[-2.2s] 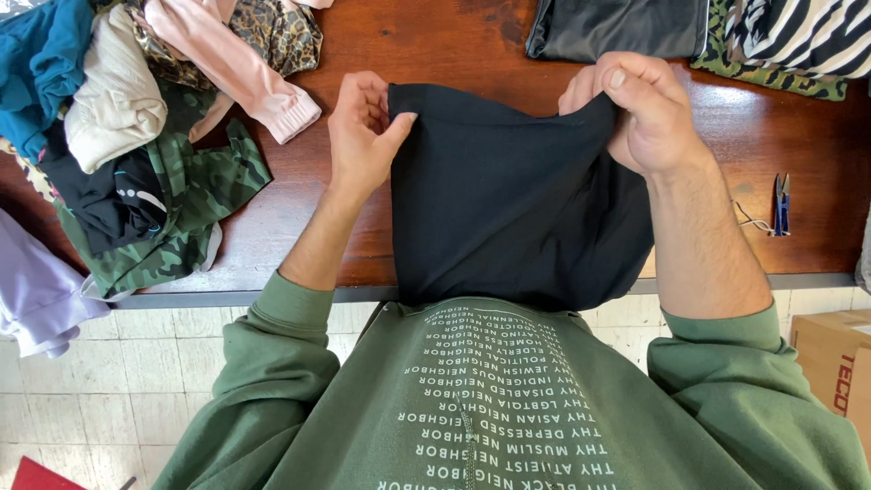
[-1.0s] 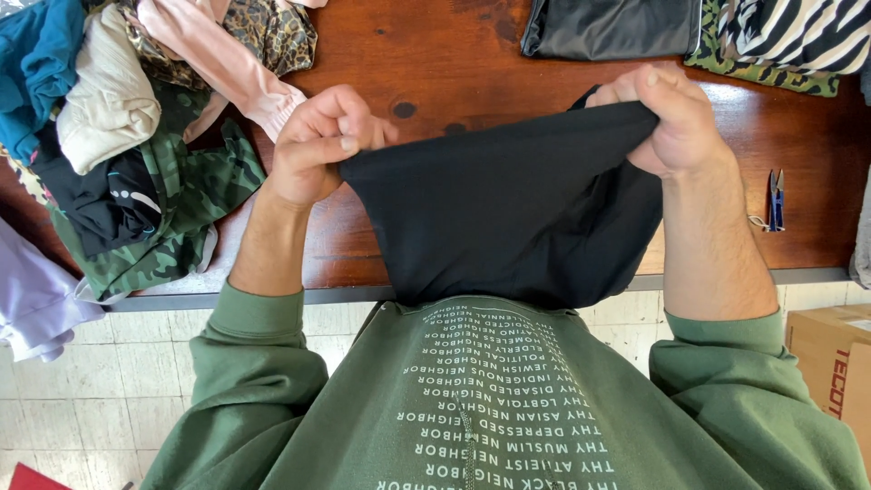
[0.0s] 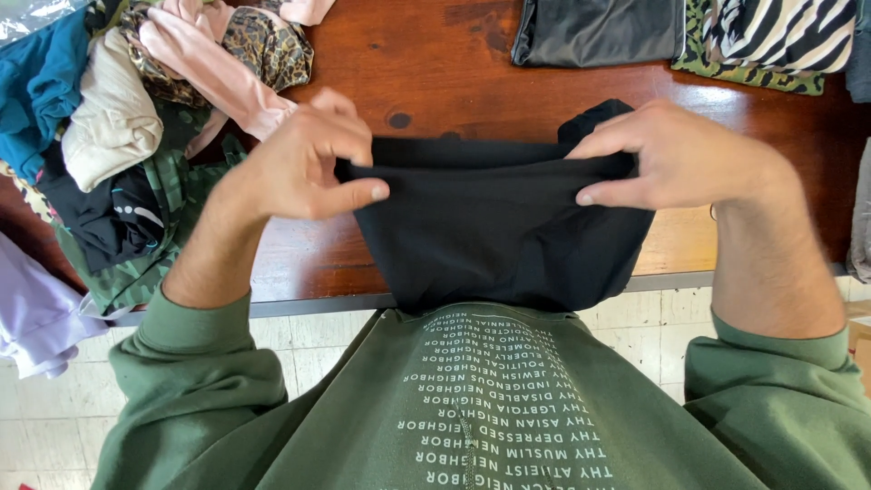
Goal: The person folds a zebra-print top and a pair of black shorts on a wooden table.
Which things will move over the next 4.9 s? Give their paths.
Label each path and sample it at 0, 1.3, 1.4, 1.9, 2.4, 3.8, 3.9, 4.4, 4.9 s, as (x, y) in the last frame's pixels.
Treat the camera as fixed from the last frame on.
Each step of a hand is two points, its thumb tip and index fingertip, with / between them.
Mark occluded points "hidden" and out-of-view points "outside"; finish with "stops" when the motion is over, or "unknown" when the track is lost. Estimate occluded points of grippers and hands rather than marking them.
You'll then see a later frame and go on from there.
black drawstring shorts: (501, 220) (506, 223) (506, 223) (514, 235) (530, 222) (524, 228) (525, 228) (517, 227) (524, 235)
left hand: (394, 194)/(341, 188) (387, 176)/(383, 175) (388, 173)/(380, 175) (391, 228)/(385, 226) (431, 248)/(418, 235) (389, 227)/(380, 198) (372, 225)/(369, 198) (352, 166)/(369, 159) (359, 225)/(359, 230)
right hand: (584, 198)/(562, 175) (580, 168)/(565, 149) (578, 169)/(574, 167) (574, 226)/(580, 228) (550, 239)/(568, 223) (554, 239)/(561, 207) (566, 231)/(567, 210) (644, 149)/(653, 139) (631, 174)/(618, 171)

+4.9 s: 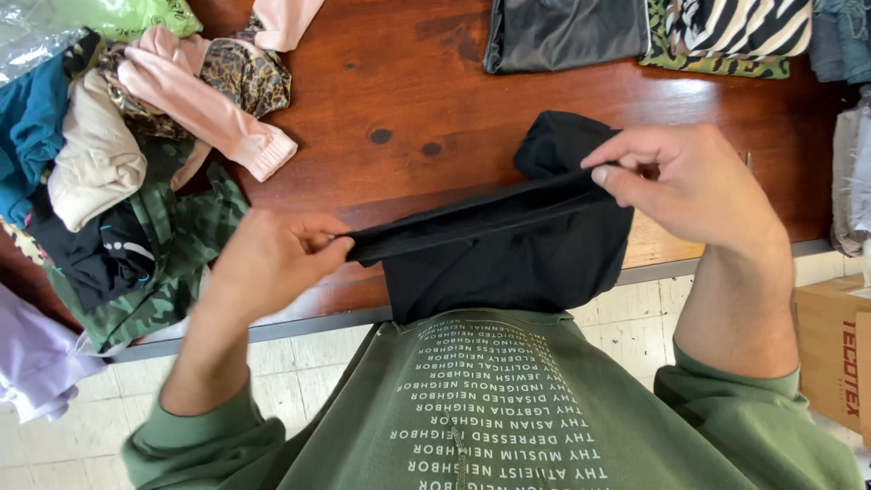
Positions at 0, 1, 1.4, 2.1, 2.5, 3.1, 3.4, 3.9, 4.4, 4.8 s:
black drawstring shorts: (504, 238) (492, 235) (493, 227) (484, 216) (495, 216) (509, 225) (528, 215) (516, 216) (500, 224) (498, 222)
left hand: (342, 241)/(343, 246) (392, 219)/(385, 174) (378, 198)/(375, 177) (314, 135)/(324, 150) (403, 151)/(404, 142) (534, 163)/(543, 145) (572, 131)/(561, 122) (570, 136)/(521, 128) (576, 149)/(536, 153) (541, 136)/(532, 128)
right hand: (602, 171)/(589, 169) (571, 156)/(547, 129) (541, 133)/(535, 123) (578, 92)/(572, 97) (609, 154)/(616, 149) (624, 183)/(628, 162) (616, 207)/(613, 206) (586, 222)/(581, 225) (596, 218)/(618, 210) (620, 198)/(628, 195)

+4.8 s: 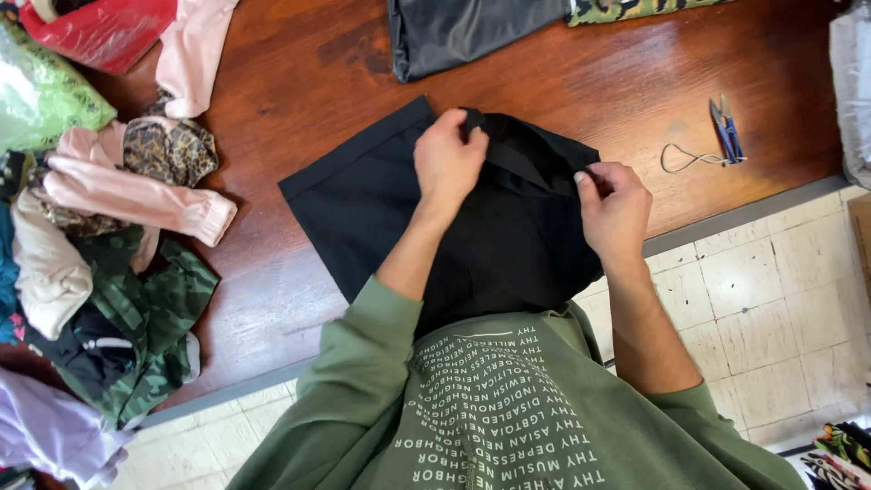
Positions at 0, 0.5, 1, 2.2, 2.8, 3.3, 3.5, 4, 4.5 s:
black drawstring shorts: (456, 229) (465, 233) (466, 229) (479, 207) (474, 206) (465, 215) (467, 219) (460, 212) (461, 208)
left hand: (477, 129)/(468, 122) (418, 180)/(418, 177) (458, 130)/(452, 97) (428, 63)/(434, 84) (427, 101)/(411, 84) (377, 126)/(358, 142) (363, 135)/(344, 152) (358, 306)/(369, 286) (388, 332)/(409, 322)
right hand: (583, 173)/(591, 169) (642, 158)/(627, 159) (608, 190)/(620, 133) (641, 120)/(634, 97) (616, 110)/(613, 79) (477, 88)/(495, 95) (486, 87)/(505, 94) (576, 270)/(566, 250) (579, 269)/(571, 261)

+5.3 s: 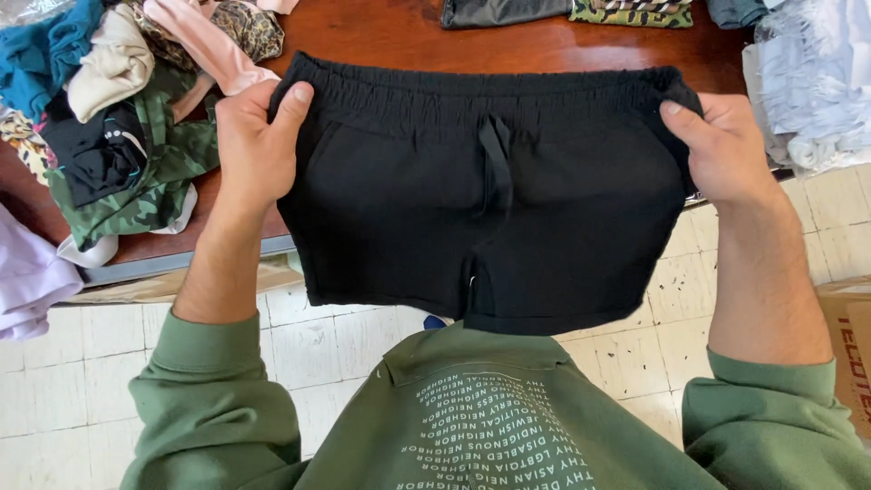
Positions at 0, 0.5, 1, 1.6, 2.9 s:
black drawstring shorts: (487, 197) (477, 168) (507, 249) (531, 191) outside
left hand: (305, 86)/(274, 131) (276, 166)/(289, 160) (529, 126)/(546, 119) (540, 150)/(538, 124) outside
right hand: (660, 108)/(667, 139) (682, 200)/(678, 184) (557, 95)/(527, 98) (608, 202)/(602, 150) outside

